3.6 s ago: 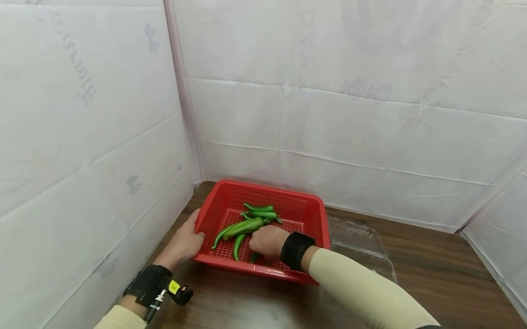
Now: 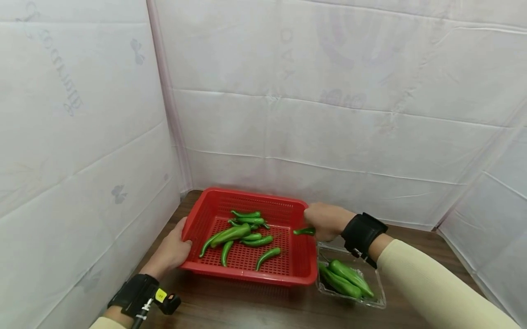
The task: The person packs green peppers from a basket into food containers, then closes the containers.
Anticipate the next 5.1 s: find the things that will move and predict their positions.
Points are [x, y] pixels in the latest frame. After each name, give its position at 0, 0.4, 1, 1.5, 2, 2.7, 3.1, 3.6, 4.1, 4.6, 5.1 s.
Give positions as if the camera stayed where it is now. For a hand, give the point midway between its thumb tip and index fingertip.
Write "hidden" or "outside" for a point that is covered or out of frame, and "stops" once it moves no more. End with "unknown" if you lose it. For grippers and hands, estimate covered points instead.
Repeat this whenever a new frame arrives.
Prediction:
slender dark green pepper: [306, 231] [316, 234] [334, 241] [346, 251] [351, 258] [351, 262] [351, 265] [349, 265] [348, 264] [349, 265] hidden
right hand: [308, 233] [320, 234] [335, 239] [348, 248] [348, 261] [350, 270] [352, 260] [348, 263] [346, 261] [312, 228] [259, 232]

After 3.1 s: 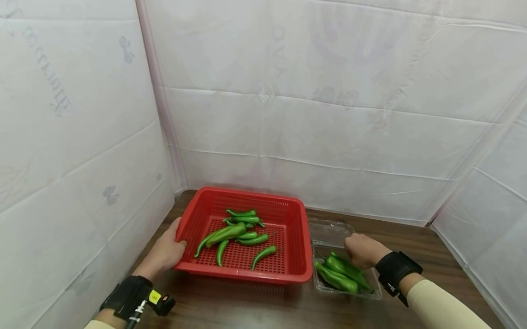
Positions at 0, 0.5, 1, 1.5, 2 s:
right hand: [346, 256] [343, 260] [341, 258] [306, 226] [255, 231]

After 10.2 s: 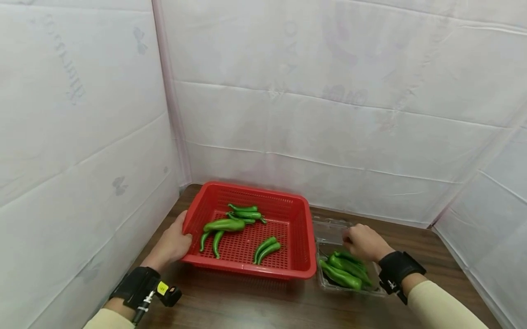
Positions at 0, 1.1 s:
right hand: [341, 247] [267, 232]

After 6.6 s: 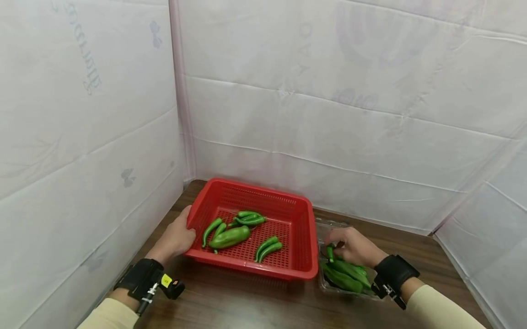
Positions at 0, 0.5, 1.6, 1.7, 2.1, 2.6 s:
small green pepper: [330, 252] [330, 271] [324, 268] stops
right hand: [322, 252] [322, 267] [318, 265] [319, 264] [310, 245] [277, 219]

